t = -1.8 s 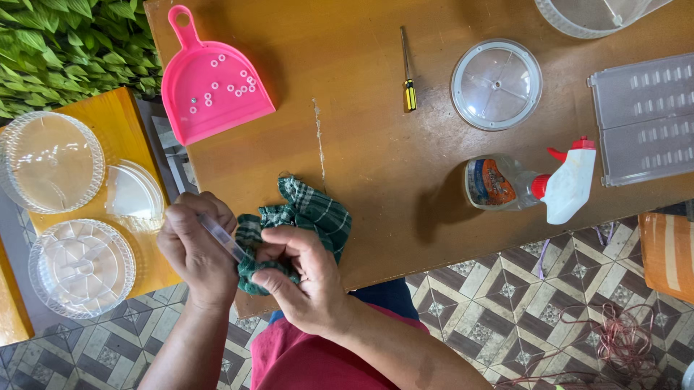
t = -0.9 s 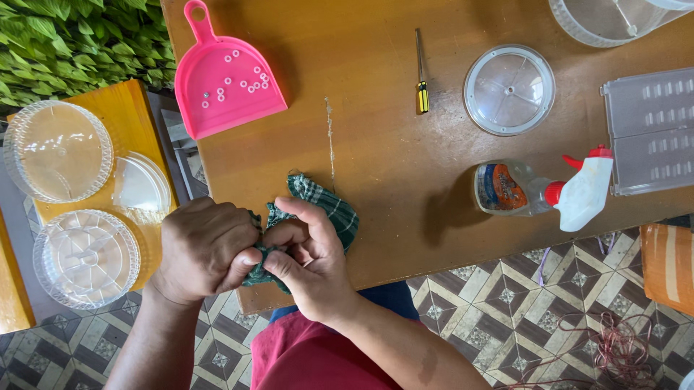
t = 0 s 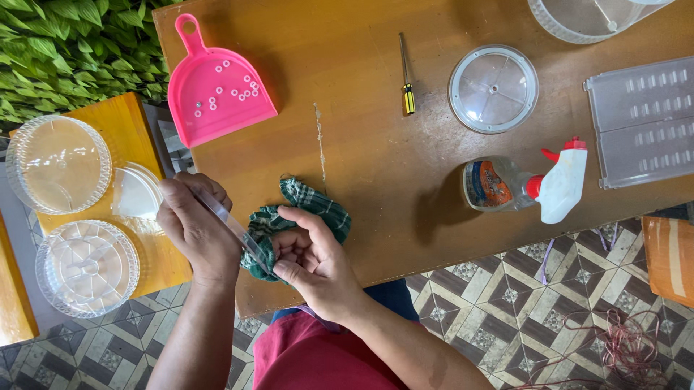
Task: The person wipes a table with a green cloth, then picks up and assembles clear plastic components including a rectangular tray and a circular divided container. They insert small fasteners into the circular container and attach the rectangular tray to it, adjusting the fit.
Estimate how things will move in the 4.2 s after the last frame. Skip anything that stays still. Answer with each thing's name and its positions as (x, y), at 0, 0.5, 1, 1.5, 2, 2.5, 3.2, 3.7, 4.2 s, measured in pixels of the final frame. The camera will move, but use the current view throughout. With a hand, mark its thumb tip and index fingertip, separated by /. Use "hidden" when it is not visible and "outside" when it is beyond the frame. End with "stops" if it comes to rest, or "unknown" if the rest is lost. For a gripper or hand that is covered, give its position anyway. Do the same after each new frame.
green plaid cloth: (298, 217) (301, 216) (307, 224) (300, 215) (299, 217) (301, 210) (305, 210) (316, 207) (301, 218)
clear quarter-circle plastic piece: (233, 225) (241, 225) (230, 229) (286, 274) (286, 266) (279, 257) (269, 254) (269, 245) (234, 238)
left hand: (163, 184)/(213, 203) (186, 186)/(226, 205) (168, 183)/(212, 202) (290, 241)/(277, 239) (276, 232)/(271, 243) (247, 219)/(268, 231) (235, 216)/(257, 234) (233, 206)/(261, 222) (173, 206)/(224, 219)
right hand: (274, 263)/(282, 207) (273, 274)/(287, 218) (271, 278)/(284, 227) (297, 259)/(318, 211) (298, 263)/(315, 210) (292, 259)/(306, 213) (283, 260)/(293, 217) (277, 256)/(287, 213) (263, 275)/(272, 235)

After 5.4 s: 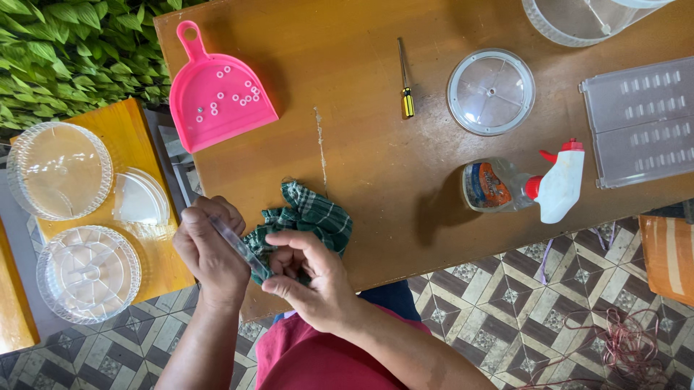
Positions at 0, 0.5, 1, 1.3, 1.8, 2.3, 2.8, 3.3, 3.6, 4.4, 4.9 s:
green plaid cloth: (301, 224) (299, 213) (295, 215) (293, 222) (294, 234) (301, 243) (301, 223) (296, 231) (318, 220) (295, 222) (290, 237)
clear quarter-circle plastic piece: (239, 247) (259, 260) (270, 268) (238, 240) (259, 224) (274, 226) (263, 228) (254, 237) (234, 221) (278, 239) (278, 251)
left hand: (185, 210)/(225, 224) (224, 232)/(245, 244) (263, 228)/(261, 238) (178, 202)/(223, 216) (245, 220)/(236, 208) (235, 223)/(247, 207) (239, 226)/(261, 210) (214, 219)/(235, 209) (220, 220)/(213, 198) (276, 243)/(281, 228) (284, 255)/(287, 237)
right hand: (261, 284)/(268, 235) (272, 280)/(275, 229) (278, 259)/(291, 203) (264, 273)/(281, 225) (308, 241)/(327, 225) (322, 205)/(320, 196) (300, 215)/(293, 203) (311, 205)/(311, 197) (328, 212)/(328, 201) (306, 236)/(306, 201) (313, 254)/(311, 223)

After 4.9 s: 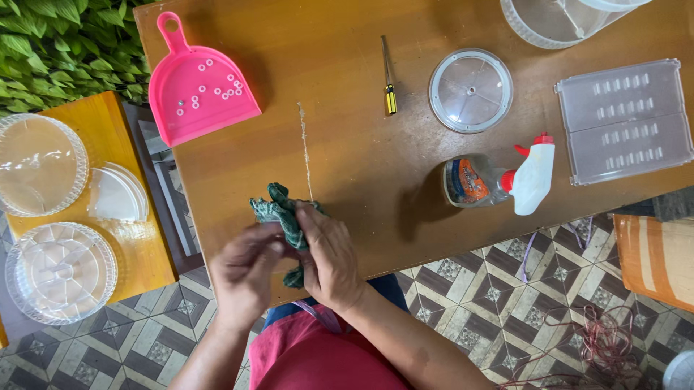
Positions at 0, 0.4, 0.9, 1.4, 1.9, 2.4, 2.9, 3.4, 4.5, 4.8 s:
green plaid cloth: (284, 222) (348, 98) (359, 137) stops
clear quarter-circle plastic piece: (271, 238) (233, 202) (274, 191) (263, 226) stops
spray bottle with white and red trigger: (494, 180) (494, 180) (494, 180) (494, 180) (494, 180) (469, 241) (616, 174) outside stops
clear slotted rectangular panel: (625, 121) (625, 121) (625, 121) (625, 121) (625, 121) (625, 121) (625, 121) (588, 159) (549, 185) (561, 197)
clear slotted rectangular panel: hidden hidden hidden hidden hidden hidden hidden hidden (512, 150) (534, 185)
left hand: (276, 245)/(280, 227) (235, 223)/(241, 206) (274, 220)/(289, 198) (316, 247)/(322, 224) (379, 283)/(374, 247) (416, 268)/(411, 207) (450, 253)/(464, 213) (492, 246)/(507, 220) (480, 158)/(472, 107) (498, 172)/(486, 152)
right hand: (305, 244)/(305, 211) (337, 161)/(350, 125) (314, 222)/(323, 201) (408, 258)/(414, 249) (411, 267)/(470, 234) (415, 236)/(449, 198) (491, 164)/(535, 135) (501, 224)/(531, 189) (531, 232)/(528, 232) (527, 241)/(531, 230)

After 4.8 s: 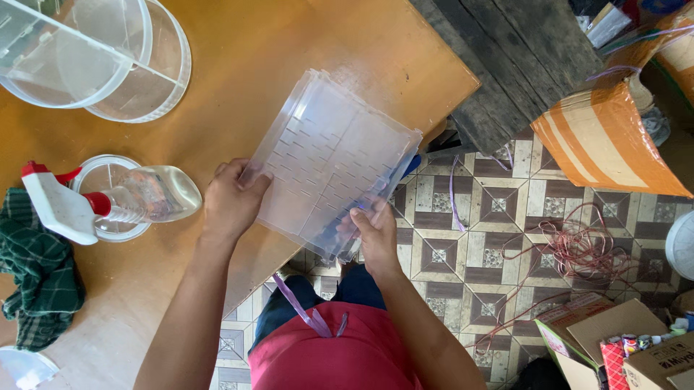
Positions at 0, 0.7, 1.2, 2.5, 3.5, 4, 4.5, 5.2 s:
clear slotted rectangular panel: (334, 165) (308, 237) (8, 358) (93, 322) (127, 227) outside outside outside
clear slotted rectangular panel: (323, 163) (284, 249) outside outside outside (80, 310) (78, 311) (74, 305)
left hand: (270, 174)/(254, 161) (240, 310)/(237, 296) outside/(78, 389) (42, 381)/(80, 332) (106, 336)/(95, 310) (157, 300)/(149, 288) (153, 298)/(148, 287) (147, 306)/(142, 292)
right hand: (355, 210)/(362, 196) (351, 248)/(356, 210) (201, 257)/(195, 222) (204, 274)/(204, 251) (265, 249)/(278, 217) (173, 254)/(207, 227) (170, 292)/(191, 267) (174, 308)/(169, 316)

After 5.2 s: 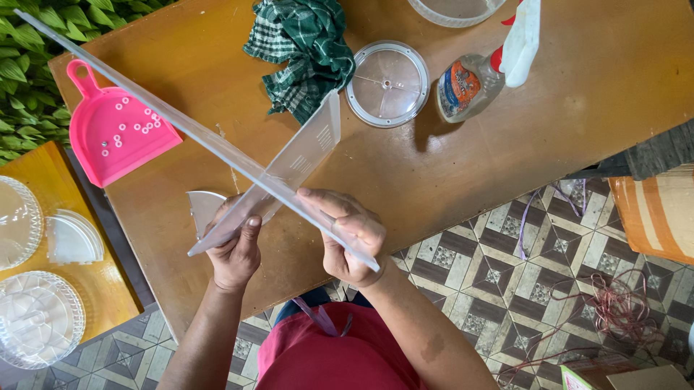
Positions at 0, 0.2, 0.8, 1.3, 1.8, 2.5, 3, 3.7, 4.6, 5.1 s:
clear slotted rectangular panel: (233, 160) (249, 164) (274, 168) (298, 167) stops
clear slotted rectangular panel: (276, 179) (278, 177) (278, 178) (303, 175) stops
round clear tray with faceted rim: (14, 222) (14, 222) (14, 222) (14, 222) (14, 222) (14, 222) (14, 222) outside (226, 208) (285, 152)
left hand: (257, 218)/(254, 204) (258, 216)/(251, 202) (272, 218)/(262, 198) (186, 244)/(162, 225) (194, 295)/(178, 280) (144, 326)/(125, 314) (82, 276)/(55, 260) (26, 268)/(11, 261) (132, 297)/(155, 254) (227, 226)/(214, 172)
right hand: (323, 221)/(343, 222) (331, 219)/(339, 216) (333, 211)/(344, 207) (285, 271)/(275, 269) (240, 274)/(234, 270) (215, 298)/(210, 281) (161, 285)/(159, 273) (167, 268)/(173, 265) (343, 319)/(369, 254) (382, 267)/(444, 199)

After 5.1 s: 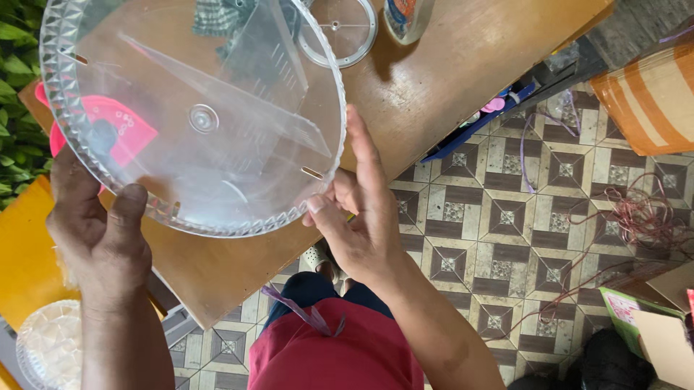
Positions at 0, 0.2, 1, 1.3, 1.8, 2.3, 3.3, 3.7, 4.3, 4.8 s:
clear slotted rectangular panel: (228, 108) (228, 108) (228, 108) (228, 108) (251, 100) (251, 100) (258, 97) (258, 98) (257, 94) (246, 93)
clear slotted rectangular panel: (249, 103) (249, 103) (249, 103) (249, 103) (261, 103) (264, 100) (273, 91) (272, 91) (263, 101) (243, 101)
round clear tray with faceted rim: (195, 108) (237, 102) (240, 95) (243, 88) (244, 81) (247, 91) (256, 90) (254, 93) (248, 86) (228, 86)
left hand: (143, 189)/(121, 141) (169, 178)/(148, 130) (160, 167)/(144, 126) (148, 150)/(154, 119) (200, 209)/(212, 161) (221, 181)/(213, 157) (248, 185)/(237, 165) (253, 184)/(182, 176) (208, 143)/(201, 134) (279, 192)/(232, 160)
right hand: (314, 195)/(360, 112) (331, 182)/(380, 107) (345, 153)/(369, 87) (344, 149)/(377, 84) (352, 143)/(373, 77) (343, 158)/(348, 110) (351, 152)/(359, 106) (359, 121)/(368, 82) (311, 165)/(308, 134) (357, 87)/(384, 41)

